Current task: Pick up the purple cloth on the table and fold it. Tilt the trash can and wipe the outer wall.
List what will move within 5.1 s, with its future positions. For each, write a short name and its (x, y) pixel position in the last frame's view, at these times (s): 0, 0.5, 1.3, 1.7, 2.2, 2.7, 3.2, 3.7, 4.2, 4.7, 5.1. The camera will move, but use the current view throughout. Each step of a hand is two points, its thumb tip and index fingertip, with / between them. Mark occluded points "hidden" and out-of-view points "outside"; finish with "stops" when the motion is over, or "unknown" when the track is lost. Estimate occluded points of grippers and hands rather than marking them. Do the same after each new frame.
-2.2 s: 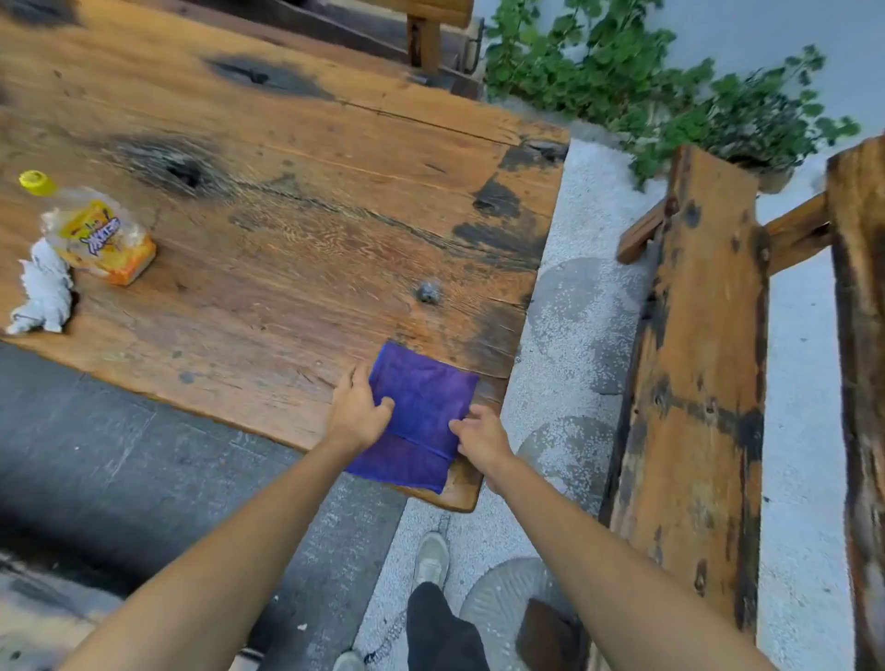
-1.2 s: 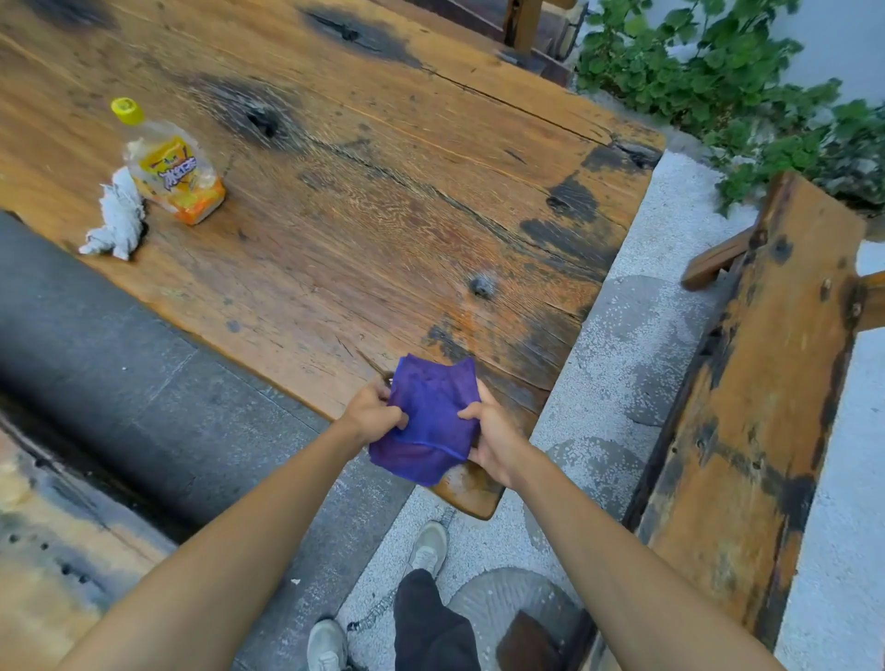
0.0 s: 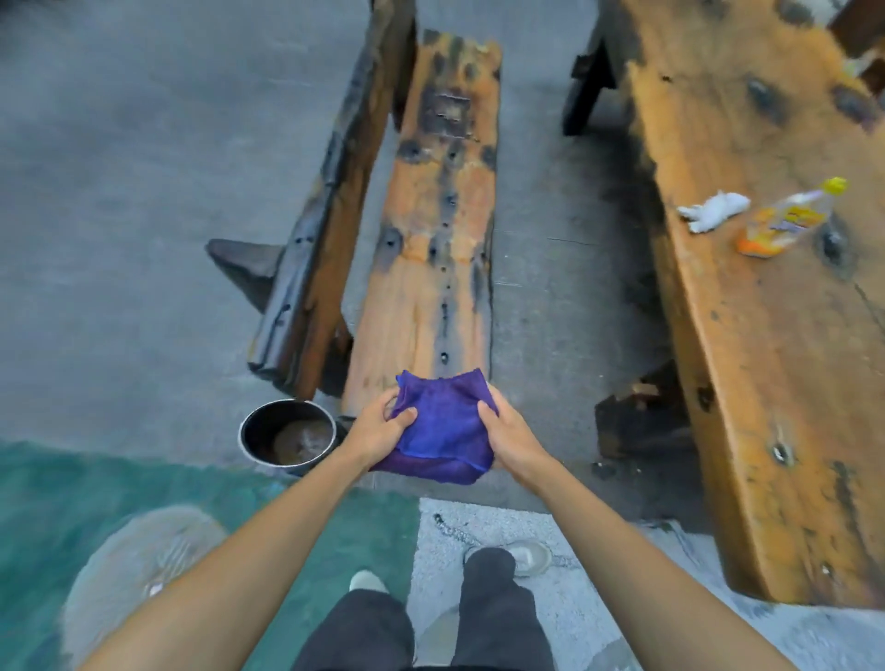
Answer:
purple cloth: (440, 426) (321, 471) (272, 386) (186, 375) (35, 399) (65, 422) (173, 445) (227, 474) (283, 478) (324, 439) (321, 430)
black trash can with metal rim: (289, 439) (289, 439) (289, 439) (289, 439) (289, 439) (289, 439) (289, 439) (289, 439) (289, 439) (289, 439) (273, 450)
left hand: (411, 416)/(414, 400) (303, 468)/(309, 459) (237, 416)/(245, 391) (109, 397)/(101, 398) outside (66, 458)/(83, 432) (186, 407)/(201, 412) (174, 414)/(250, 435) (250, 471)/(265, 458) (311, 462)/(325, 447) (299, 456)/(317, 443)
right hand: (480, 403)/(468, 382) (344, 444)/(353, 415) (343, 383)/(304, 375) (282, 375)/(251, 383) (81, 418)/(85, 415) (88, 403)/(60, 381) (165, 430)/(179, 385) (211, 451)/(235, 410) (297, 452)/(288, 446) (328, 420)/(318, 415) (322, 415)/(317, 406)

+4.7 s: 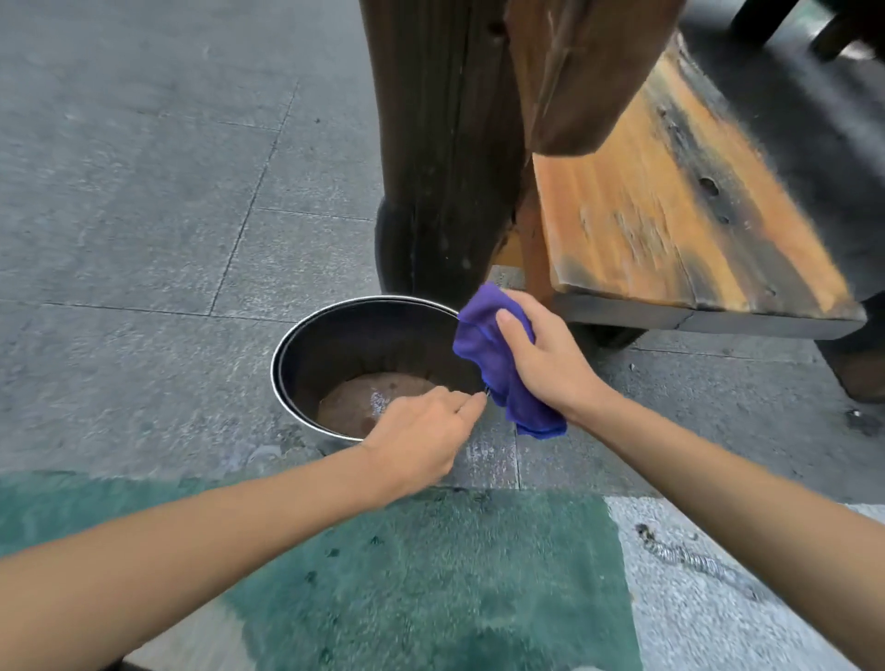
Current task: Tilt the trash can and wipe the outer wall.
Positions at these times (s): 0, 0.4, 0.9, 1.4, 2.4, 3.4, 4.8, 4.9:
purple cloth: (501, 360) (492, 337) (431, 311) (387, 304) (478, 396) (428, 377) (426, 384) (434, 384)
black trash can with metal rim: (376, 380) (373, 410) (386, 445) (375, 424) (339, 428) (352, 420) (337, 423) (336, 422)
left hand: (457, 427)/(482, 388) (430, 412)/(470, 378) (350, 341)/(394, 312) (379, 342)/(370, 259) (330, 343)/(333, 268) (365, 368)/(363, 282) (320, 376)/(293, 288) (317, 373)/(292, 287)
right hand: (505, 313)/(484, 299) (501, 292)/(484, 273) (435, 279)/(410, 262) (372, 309)/(359, 263) (490, 385)/(449, 357) (457, 405)/(417, 377) (454, 403)/(410, 387) (463, 399)/(418, 384)

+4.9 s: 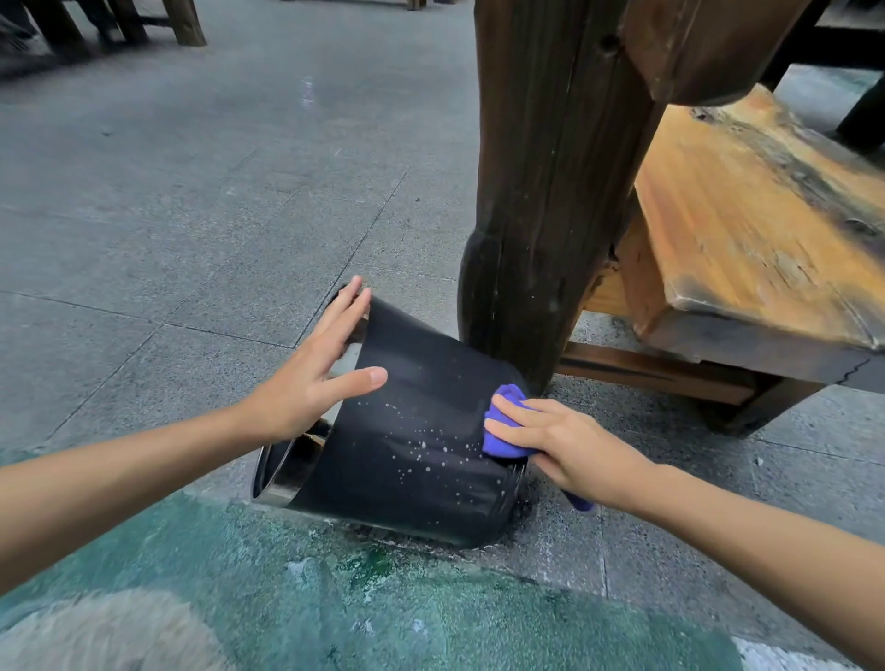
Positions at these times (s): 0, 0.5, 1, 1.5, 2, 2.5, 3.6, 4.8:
purple cloth: (509, 426) (390, 400) (488, 434) (541, 445) (498, 392) (538, 386) (511, 421) (556, 507)
black trash can with metal rim: (398, 426) (400, 424) (402, 422) (419, 424) (421, 421) (421, 408) (415, 411) (422, 416)
left hand: (386, 371)/(375, 290) (407, 336)/(399, 286) (411, 357)/(397, 282) (429, 408)/(393, 307) (389, 369)/(383, 303) (404, 348)/(400, 280) (396, 365)/(412, 312) (386, 389)/(385, 307)
right hand: (542, 450)/(490, 424) (422, 415)/(371, 375) (504, 463)/(465, 440) (551, 454)/(510, 427) (518, 400)/(472, 364) (545, 388)/(511, 347) (524, 433)/(487, 391) (562, 485)/(554, 479)

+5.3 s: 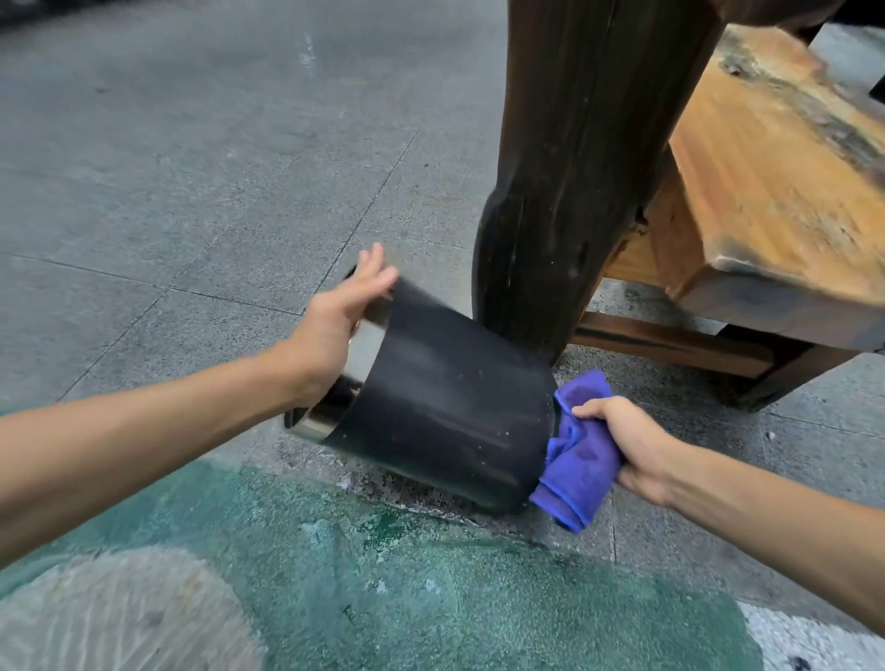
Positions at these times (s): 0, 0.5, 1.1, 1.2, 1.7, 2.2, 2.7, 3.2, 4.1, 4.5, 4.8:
purple cloth: (578, 451) (588, 422) (512, 278) (457, 285) (425, 328) (579, 403) (446, 294) (561, 381) (444, 307) (483, 303) (560, 357)
black trash can with metal rim: (429, 394) (427, 396) (444, 395) (448, 399) (438, 400) (445, 394) (465, 392) (448, 373) (462, 374) (458, 360) (465, 364)
left hand: (393, 285)/(382, 257) (386, 241)/(420, 261) (384, 290)/(379, 238) (384, 293)/(387, 239) (388, 272)/(404, 241) (401, 237)/(428, 234) (441, 211)/(460, 217) (423, 188)/(456, 235) (445, 163)/(465, 206) (435, 242)/(432, 208) (414, 222)/(462, 225)
right hand: (576, 421)/(557, 419) (536, 374)/(545, 385) (480, 300)/(495, 247) (440, 303)/(434, 262) (463, 345)/(400, 299) (603, 412)/(541, 373) (460, 302)/(416, 266) (573, 402)/(538, 363) (464, 314)/(433, 265) (495, 316)/(465, 269) (571, 373)/(539, 326)

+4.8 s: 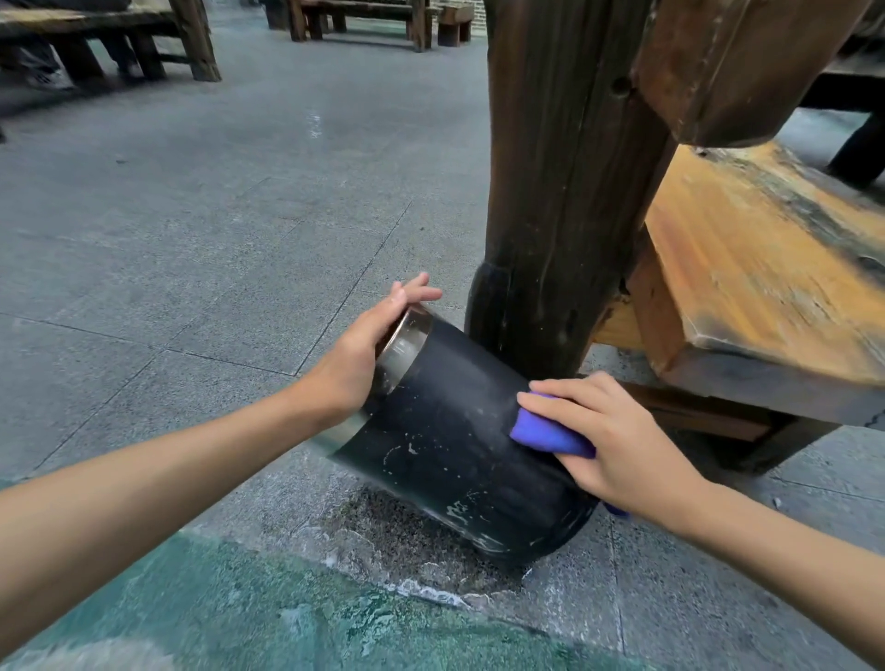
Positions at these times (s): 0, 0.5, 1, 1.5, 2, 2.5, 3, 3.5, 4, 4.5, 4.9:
purple cloth: (550, 429) (579, 415) (475, 400) (590, 461) (519, 389) (423, 415) (577, 477) (583, 513) (616, 529) (573, 431) (459, 383)
black trash can with metal rim: (454, 440) (490, 446) (474, 449) (454, 415) (442, 415) (452, 411) (456, 412) (455, 418) (453, 479) (472, 482) (465, 481)
left hand: (402, 301)/(450, 300) (497, 299)/(524, 310) (468, 284)/(501, 300) (429, 319)/(449, 284) (410, 298)/(441, 293) (400, 285)/(445, 285) (432, 328)/(443, 272) (414, 290)/(425, 264) (431, 338)/(425, 308) (452, 307)/(480, 317) (452, 331)/(454, 306)
right hand: (562, 445)/(529, 397) (568, 396)/(546, 366) (493, 407)/(468, 377) (603, 482)/(570, 452) (516, 376)/(491, 340) (447, 409)/(419, 405) (592, 511)/(554, 482) (565, 479)/(566, 459) (589, 478)/(590, 456) (542, 407)/(528, 376) (444, 400)/(427, 359)

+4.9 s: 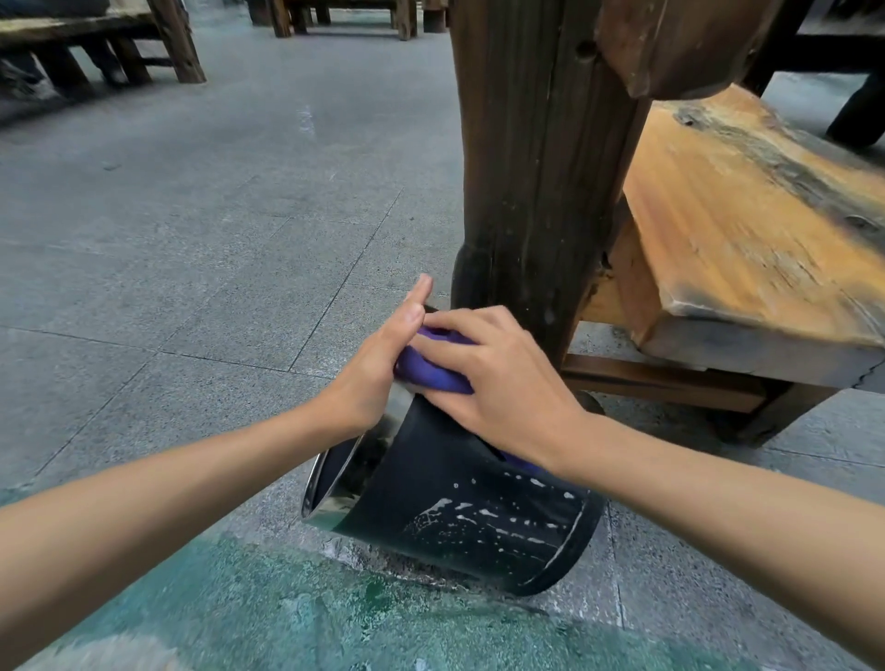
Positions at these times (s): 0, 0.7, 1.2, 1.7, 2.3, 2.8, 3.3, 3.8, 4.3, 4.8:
purple cloth: (437, 365) (554, 463) (561, 404) (498, 420) (563, 408) (507, 463) (577, 426) (414, 460) (584, 524) (621, 507)
black trash can with metal rim: (449, 463) (445, 441) (456, 440) (457, 439) (477, 436) (455, 429) (452, 430) (452, 429) (432, 442) (452, 510)
left hand: (427, 313)/(433, 289) (419, 323)/(410, 283) (424, 343)/(426, 298) (444, 354)/(440, 301) (477, 345)/(482, 302) (431, 347)/(423, 297) (423, 343)/(417, 294) (401, 332)/(421, 309) (394, 411)/(375, 323) (372, 351)/(386, 346)
right hand: (422, 382)/(404, 343) (604, 514)/(530, 468) (563, 407)/(534, 354) (531, 446)/(483, 403) (577, 417)/(545, 365) (527, 480)/(487, 471) (596, 434)/(552, 383) (433, 457)/(396, 440) (596, 537)/(546, 483) (576, 455)/(570, 454)

